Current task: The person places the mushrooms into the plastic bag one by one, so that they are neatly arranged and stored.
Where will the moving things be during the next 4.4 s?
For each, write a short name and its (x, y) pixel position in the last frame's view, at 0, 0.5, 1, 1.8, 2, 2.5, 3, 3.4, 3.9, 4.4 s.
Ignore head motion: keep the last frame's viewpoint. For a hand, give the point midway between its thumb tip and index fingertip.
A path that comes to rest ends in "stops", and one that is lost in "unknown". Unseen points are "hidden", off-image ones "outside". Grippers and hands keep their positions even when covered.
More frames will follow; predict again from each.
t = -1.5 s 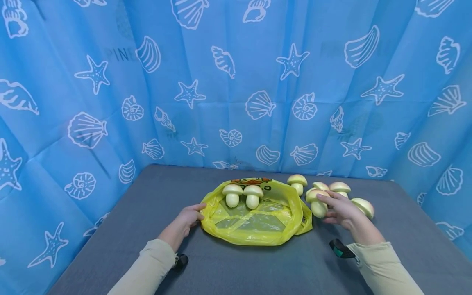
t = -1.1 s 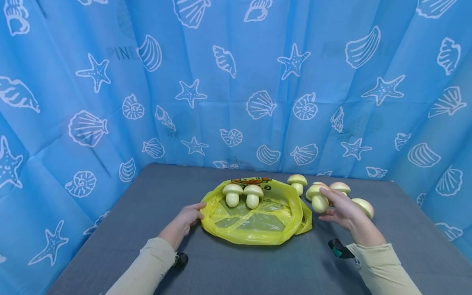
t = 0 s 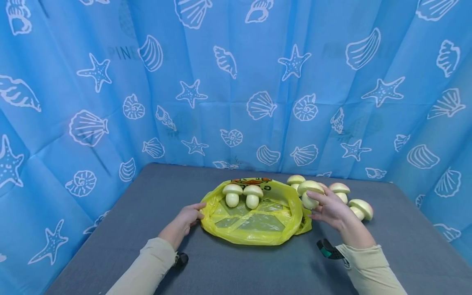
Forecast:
cream mushroom with pinkish cap: (310, 194) (302, 193) (293, 193) (274, 194) (273, 194) (273, 195) (273, 198) stops
right hand: (313, 186) (306, 189) (296, 191) (276, 195) (274, 196) (274, 196) (276, 200) (276, 202) (287, 202) (288, 199)

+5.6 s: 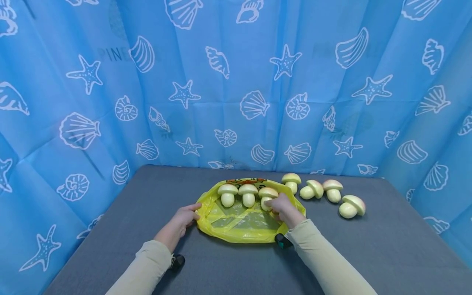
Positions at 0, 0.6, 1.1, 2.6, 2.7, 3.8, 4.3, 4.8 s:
right hand: (278, 199) (281, 199) (294, 194) (349, 190) (350, 190) (361, 198) (360, 201) unknown

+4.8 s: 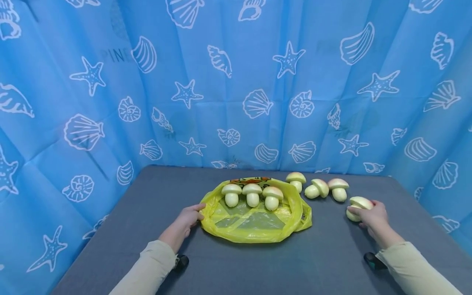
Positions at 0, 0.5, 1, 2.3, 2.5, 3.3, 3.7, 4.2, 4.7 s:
cream mushroom with pinkish cap: (354, 205) (351, 205) (335, 204) (317, 197) (313, 199) (299, 201) (294, 200) (285, 202) (277, 205)

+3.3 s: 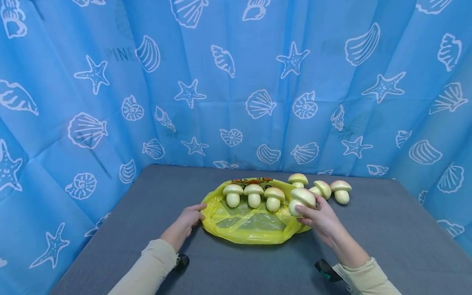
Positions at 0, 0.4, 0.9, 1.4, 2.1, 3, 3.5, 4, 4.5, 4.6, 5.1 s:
cream mushroom with pinkish cap: (301, 202) (296, 202) (287, 204) (279, 206) (266, 212) (253, 214) (246, 214) (239, 216) (226, 218) stops
right hand: (307, 199) (301, 199) (293, 201) (283, 203) (270, 209) (257, 211) (251, 212) (243, 213) (231, 214) stops

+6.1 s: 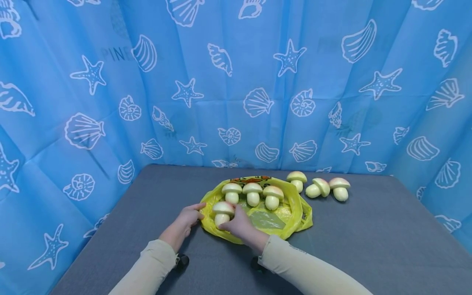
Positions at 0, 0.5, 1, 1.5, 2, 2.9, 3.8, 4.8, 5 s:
right hand: (230, 216) (236, 214) (249, 211) (263, 206) (270, 203) (289, 194) (307, 188) (324, 188) (325, 187)

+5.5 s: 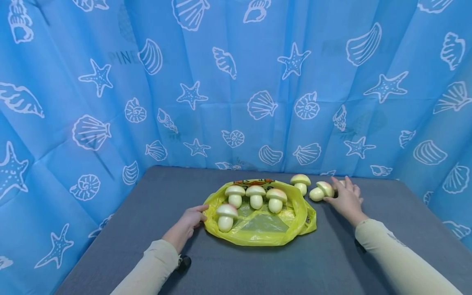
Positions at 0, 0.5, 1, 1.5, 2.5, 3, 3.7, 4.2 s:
cream mushroom with pinkish cap: (346, 190) (346, 190) (346, 191) (346, 191) (344, 189) (343, 187) (332, 190) (318, 192)
right hand: (334, 188) (338, 190) (345, 190) (349, 190) (348, 185) (348, 183) (338, 184) (324, 188)

